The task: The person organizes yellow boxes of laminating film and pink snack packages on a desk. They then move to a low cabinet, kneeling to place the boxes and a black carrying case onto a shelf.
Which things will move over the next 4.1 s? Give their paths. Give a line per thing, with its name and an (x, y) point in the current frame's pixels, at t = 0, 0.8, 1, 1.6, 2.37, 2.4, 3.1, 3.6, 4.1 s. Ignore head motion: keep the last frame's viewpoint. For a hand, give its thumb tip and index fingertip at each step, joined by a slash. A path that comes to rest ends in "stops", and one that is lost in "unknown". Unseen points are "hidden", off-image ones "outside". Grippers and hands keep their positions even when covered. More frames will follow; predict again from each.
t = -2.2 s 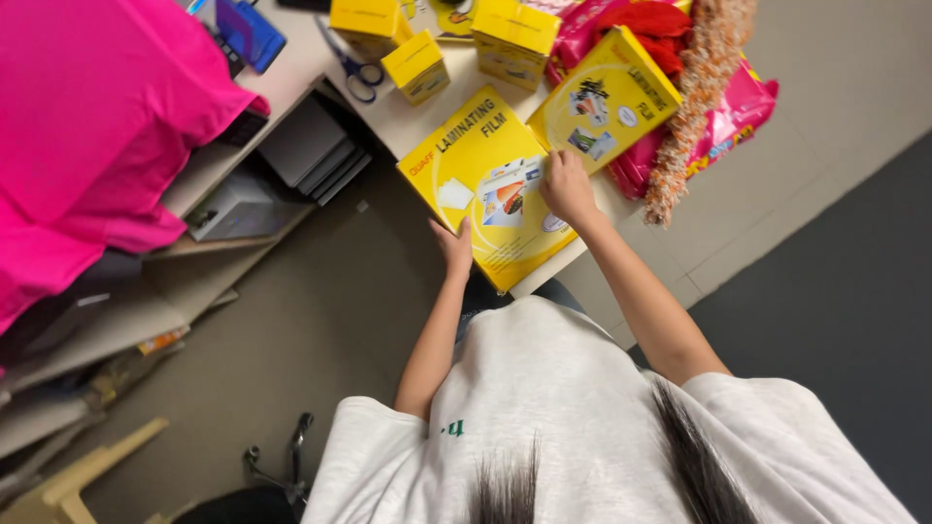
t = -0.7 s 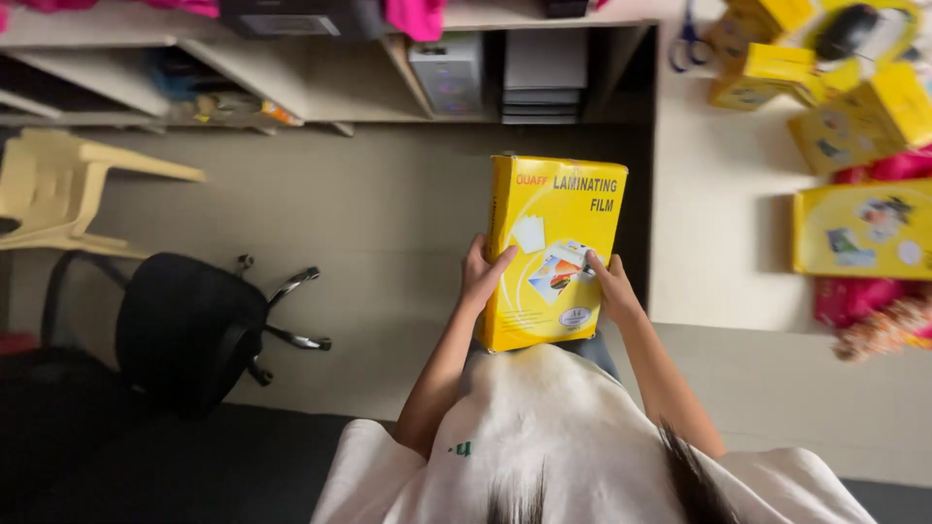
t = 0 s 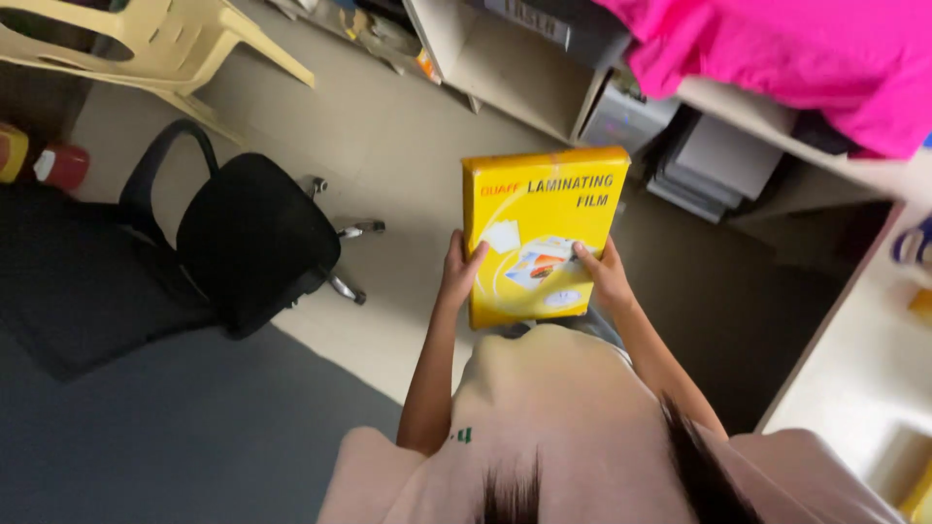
large yellow laminating film box: (539, 236) (474, 137) (465, 118) (484, 109) (483, 78) (481, 74) (460, 41) (467, 16) (467, 15)
left hand: (485, 245)/(476, 239) (424, 154)/(414, 138) (411, 128)/(406, 111) (440, 108)/(441, 97) (455, 107)/(444, 95) (456, 105)/(443, 93) (458, 92)/(444, 89) (463, 67)/(446, 63) (466, 70)/(457, 46)
right hand: (577, 245)/(581, 231) (504, 148)/(511, 137) (491, 142)/(499, 133) (505, 112)/(510, 99) (503, 77)/(509, 57) (502, 74)/(510, 50) (457, 105)/(469, 81) (461, 73)/(474, 51) (461, 82)/(470, 61)

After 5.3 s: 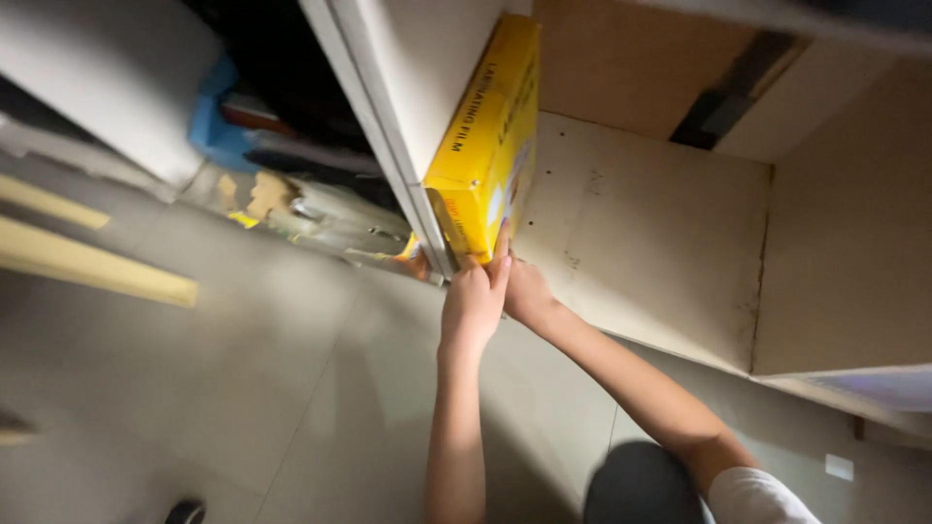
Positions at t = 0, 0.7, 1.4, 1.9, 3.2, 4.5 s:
large yellow laminating film box: (488, 143) (491, 148) (507, 121) (522, 87) (525, 82) (508, 93)
left hand: (507, 258)/(492, 249) (517, 266)/(502, 232) (527, 229)/(490, 207) (522, 204)/(494, 178) (513, 229)/(494, 196) (493, 217)/(475, 190)
right hand: (481, 272)/(510, 223) (485, 285)/(496, 241) (501, 240)/(501, 203) (497, 202)/(527, 163) (491, 210)/(509, 180) (475, 215)/(490, 174)

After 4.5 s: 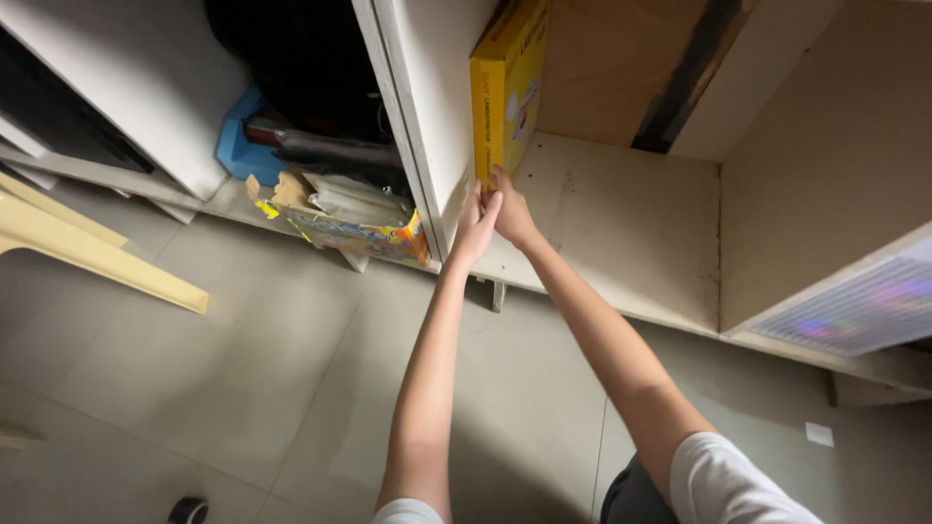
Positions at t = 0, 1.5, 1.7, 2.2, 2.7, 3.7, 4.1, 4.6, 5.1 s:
large yellow laminating film box: (507, 90) (476, 92) (481, 93) (475, 104) (473, 89) (493, 93) (494, 92) (494, 92) hidden
left hand: (499, 193)/(480, 177) (462, 186)/(463, 184) (462, 185)/(462, 178) (485, 207)/(459, 185) (480, 205)/(458, 185) (487, 221)/(473, 184) (476, 250)/(478, 220) (516, 279)/(489, 217) outside
right hand: (481, 199)/(493, 164) (480, 173)/(487, 128) (479, 175)/(490, 132) (474, 179)/(498, 131) (473, 181)/(489, 132) (479, 200)/(485, 173) (472, 235)/(465, 205) (496, 259)/(484, 195) unknown

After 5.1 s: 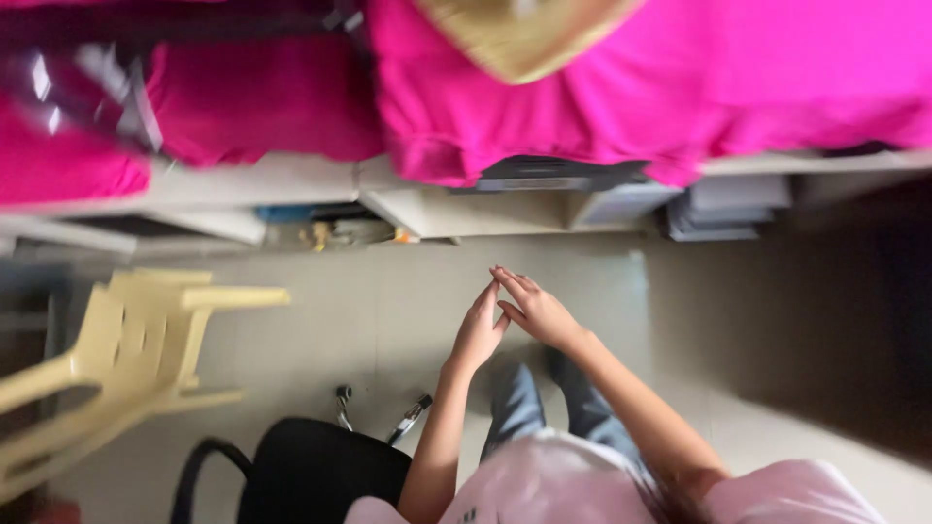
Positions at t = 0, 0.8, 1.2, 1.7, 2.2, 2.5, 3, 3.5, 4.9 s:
left hand: (508, 314)/(495, 275) (823, 379)/(870, 351) outside outside outside outside outside outside outside
right hand: (503, 308)/(495, 269) (837, 382)/(901, 353) outside outside outside outside outside outside outside

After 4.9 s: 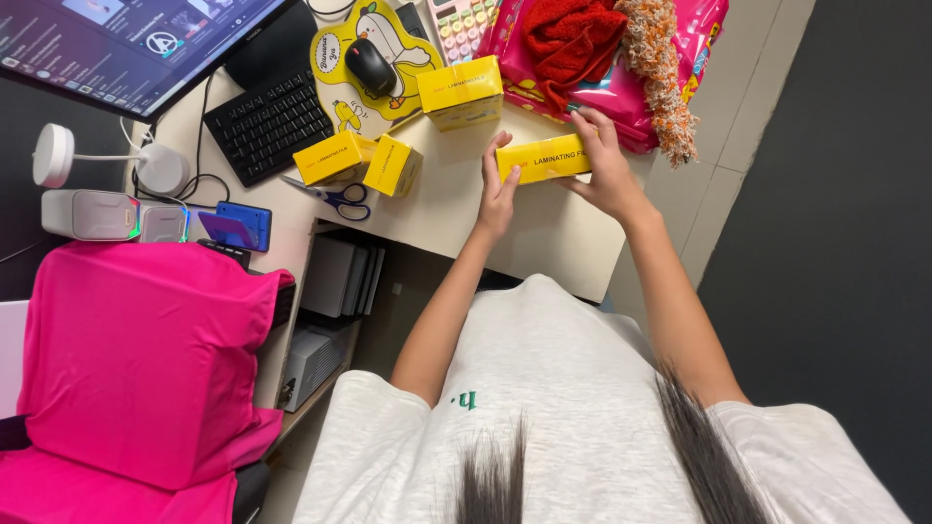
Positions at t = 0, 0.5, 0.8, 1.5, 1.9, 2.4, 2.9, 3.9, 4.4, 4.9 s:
medium yellow laminating film box: (543, 160) (545, 159) (532, 209) (431, 424) outside outside outside (278, 485) (267, 490) (263, 486)
left hand: (516, 167)/(505, 135) (538, 179)/(509, 149) (530, 226)/(497, 206) (443, 415)/(415, 421) outside outside (327, 501)/(326, 515) (291, 468)/(295, 478) (293, 460)/(288, 484) (292, 451)/(284, 478)
right hand: (554, 183)/(573, 114) (567, 177)/(569, 112) (556, 222)/(542, 166) (450, 415)/(412, 392) outside outside (312, 503)/(289, 519) (309, 468)/(282, 466) (299, 473)/(270, 469) (295, 471)/(268, 466)

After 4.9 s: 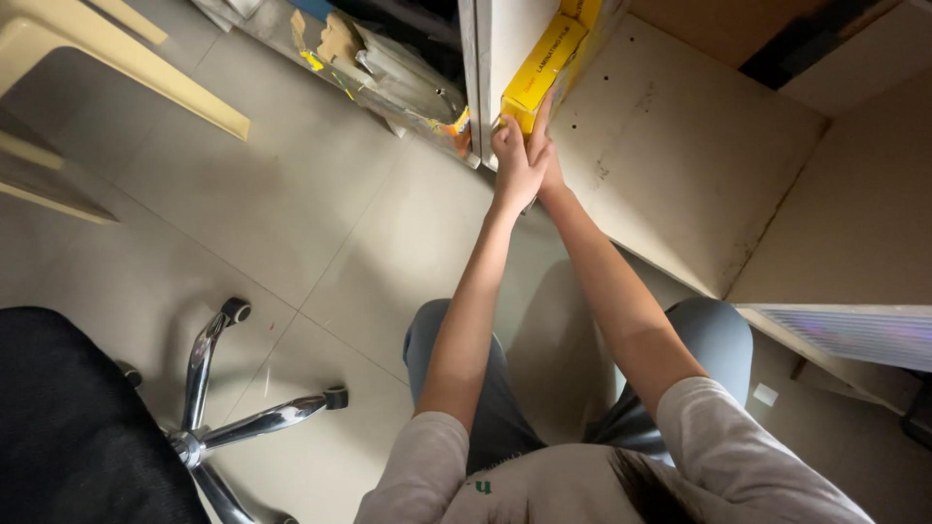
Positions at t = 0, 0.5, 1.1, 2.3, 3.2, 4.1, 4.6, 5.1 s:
left hand: (552, 147)/(503, 112) (528, 149)/(498, 117) (545, 226)/(542, 177) (519, 194)/(507, 161) unknown
right hand: (508, 138)/(555, 91) (519, 138)/(552, 91) (536, 217)/(536, 168) (510, 180)/(498, 148) unknown

